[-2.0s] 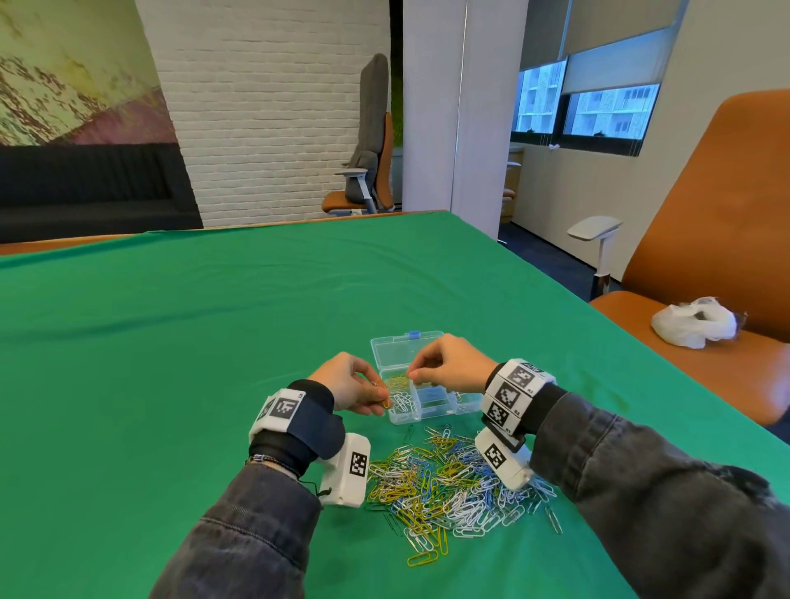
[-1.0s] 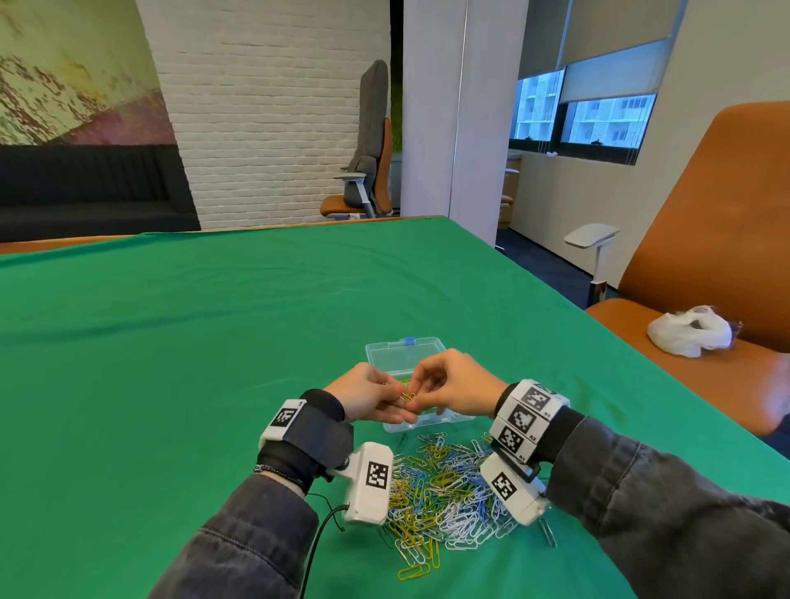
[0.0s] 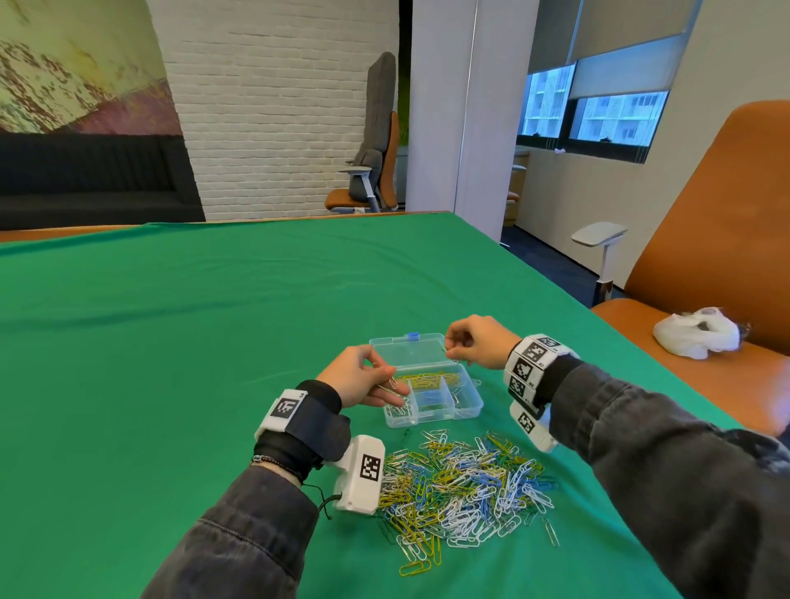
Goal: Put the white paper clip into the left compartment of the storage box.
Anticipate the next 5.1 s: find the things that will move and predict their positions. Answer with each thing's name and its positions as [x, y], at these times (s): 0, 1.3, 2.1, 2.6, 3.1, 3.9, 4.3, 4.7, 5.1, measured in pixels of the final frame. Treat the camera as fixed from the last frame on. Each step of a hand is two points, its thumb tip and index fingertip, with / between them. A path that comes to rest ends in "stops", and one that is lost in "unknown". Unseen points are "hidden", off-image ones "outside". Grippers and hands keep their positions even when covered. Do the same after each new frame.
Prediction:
silver paper clip: [391, 384] hidden [456, 369] hidden hidden hidden hidden hidden hidden
left hand: [394, 365]/[385, 367] [426, 413]/[415, 398] [409, 350]/[425, 345] [420, 365]/[425, 370] [442, 450]/[444, 436] [468, 469]/[467, 450] [465, 446]/[459, 435] [480, 439]/[473, 427] [474, 439]/[470, 428]
right hand: [447, 354]/[450, 353] [402, 394]/[406, 394] [446, 353]/[441, 366] [460, 377]/[464, 384] [499, 465]/[495, 453] [507, 421]/[514, 425] [502, 414]/[508, 421] [486, 431]/[483, 423] [486, 430]/[487, 431]

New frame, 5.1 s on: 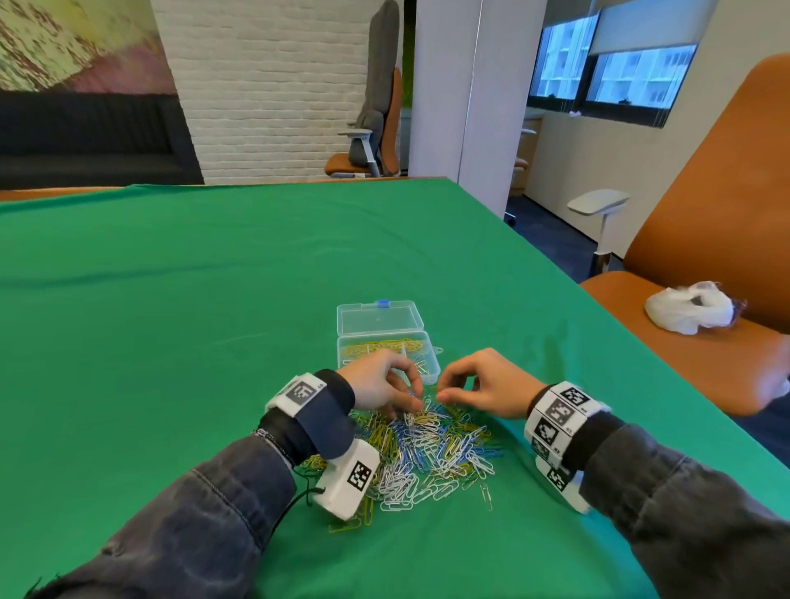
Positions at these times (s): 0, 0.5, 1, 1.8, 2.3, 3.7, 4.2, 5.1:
white paper clip: hidden [360, 393] [361, 389] [355, 383] [364, 380] [364, 361] [369, 366] [341, 360]
silver paper clip: hidden hidden hidden hidden hidden hidden [381, 381] [410, 354]
left hand: [422, 405]/[420, 394] [376, 382]/[376, 373] [376, 377]/[374, 367] [367, 372]/[357, 356] [370, 369]/[359, 354] [372, 349]/[358, 338] [370, 353]/[361, 341] [338, 350]/[327, 336]
right hand: [436, 397]/[438, 397] [435, 363]/[430, 361] [390, 335]/[397, 347] [394, 347]/[400, 357] [388, 345]/[391, 353] [369, 369]/[372, 364] [382, 374]/[383, 372] [411, 347]/[411, 345]

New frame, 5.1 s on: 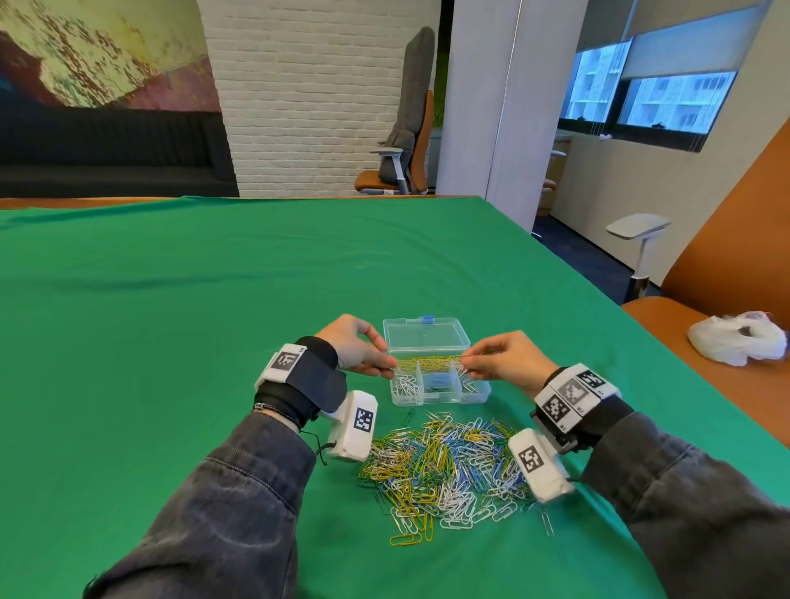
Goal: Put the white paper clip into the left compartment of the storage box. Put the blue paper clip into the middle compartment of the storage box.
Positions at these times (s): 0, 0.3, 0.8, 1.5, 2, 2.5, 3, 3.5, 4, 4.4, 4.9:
silver paper clip: [463, 372] [479, 373] [481, 370] hidden hidden hidden hidden hidden hidden hidden hidden
yellow paper clip: hidden hidden hidden hidden hidden [437, 391] [426, 359] hidden hidden hidden hidden
blue paper clip: hidden hidden hidden hidden hidden hidden [407, 355] [410, 358] [416, 346] [426, 347] hidden
left hand: [394, 364]/[384, 350] [397, 364]/[388, 352] [398, 364]/[388, 350] [401, 363]/[389, 351] [396, 357]/[383, 345] [432, 370]/[430, 365] [422, 341]/[416, 340] [408, 347]/[407, 343] [419, 338]/[411, 338] [424, 349]/[423, 348] [413, 353]/[409, 347]
right hand: [464, 365]/[464, 362] [478, 367]/[478, 368] [483, 366]/[479, 364] [406, 375]/[406, 370] [415, 362]/[416, 364] [446, 353]/[408, 378] [454, 346]/[441, 350] [434, 334]/[437, 337] [415, 352]/[425, 345] [427, 354]/[434, 350] [462, 374]/[461, 369]

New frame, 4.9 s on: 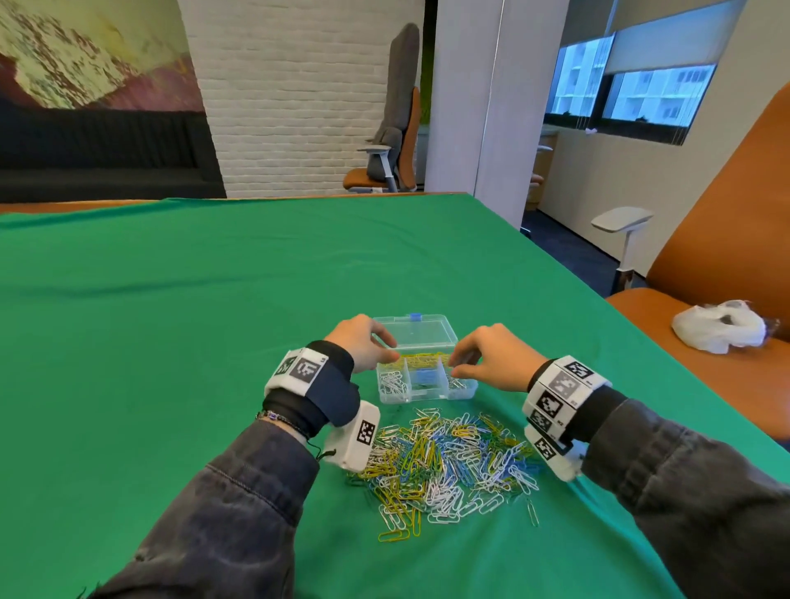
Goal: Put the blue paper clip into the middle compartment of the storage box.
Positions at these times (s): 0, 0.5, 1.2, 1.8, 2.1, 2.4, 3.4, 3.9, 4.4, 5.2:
left hand: [400, 352]/[395, 346] [432, 428]/[424, 412] [442, 454]/[425, 437] [430, 420]/[425, 407] [425, 413]/[422, 403] [429, 410]/[426, 397] [418, 342]/[415, 338] [445, 367]/[443, 361] [425, 337]/[415, 342] [377, 439]/[370, 421]
right hand: [449, 371]/[448, 366] [496, 383]/[498, 386] [485, 383]/[484, 389] [482, 387]/[483, 395] [482, 388]/[483, 394] [465, 430]/[470, 424] [467, 385]/[463, 388] [473, 376]/[469, 368] [472, 370]/[475, 350] [467, 399]/[475, 407]

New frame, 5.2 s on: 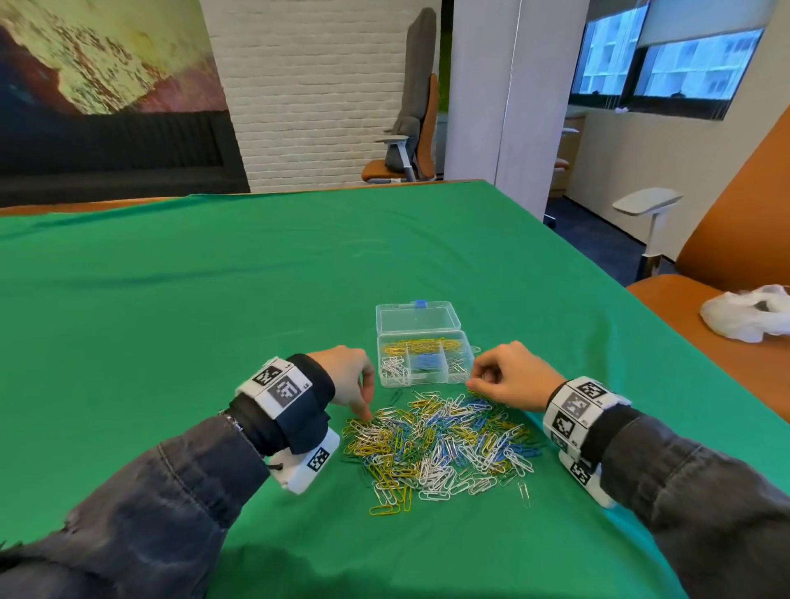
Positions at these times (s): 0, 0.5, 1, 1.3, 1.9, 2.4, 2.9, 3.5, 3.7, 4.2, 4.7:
yellow paper clip: hidden hidden hidden hidden [427, 326] [405, 335] [401, 334] hidden hidden hidden hidden
left hand: [373, 418]/[367, 401] [394, 443]/[390, 428] [407, 415]/[399, 408] [412, 405]/[402, 398] [420, 328]/[413, 322] [421, 330]/[418, 325] [411, 324]/[412, 322] [413, 321]/[413, 321] [416, 318]/[414, 316] [374, 406]/[367, 393] [367, 432]/[364, 418]

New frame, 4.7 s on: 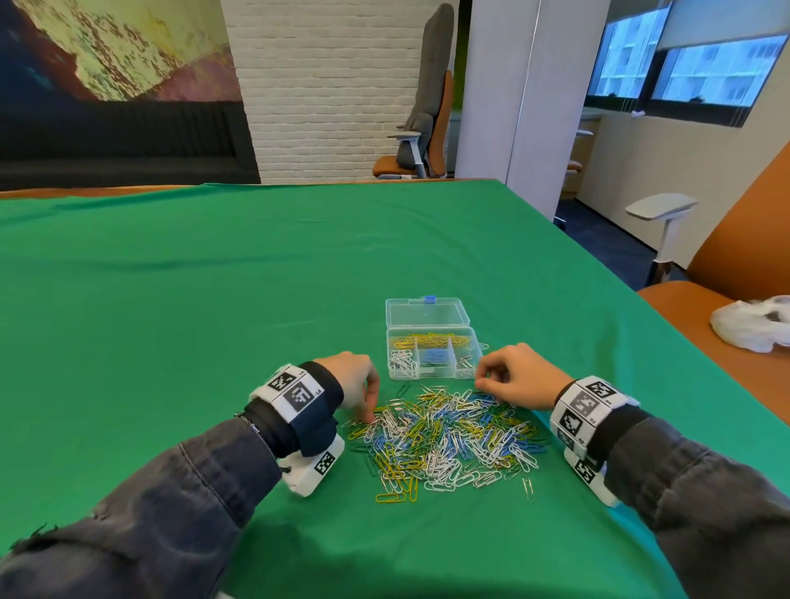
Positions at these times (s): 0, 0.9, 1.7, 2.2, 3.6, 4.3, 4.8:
left hand: [375, 422]/[372, 408] [421, 327]/[416, 327] [414, 364]/[409, 353] [435, 437]/[416, 417] [440, 424]/[435, 411] [431, 444]/[430, 429] [436, 408]/[436, 402]
right hand: [476, 381]/[479, 390] [474, 383]/[477, 392] [476, 380]/[478, 389] [474, 390]/[478, 396] [472, 407]/[478, 408] [470, 445]/[469, 435] [510, 398]/[507, 399]

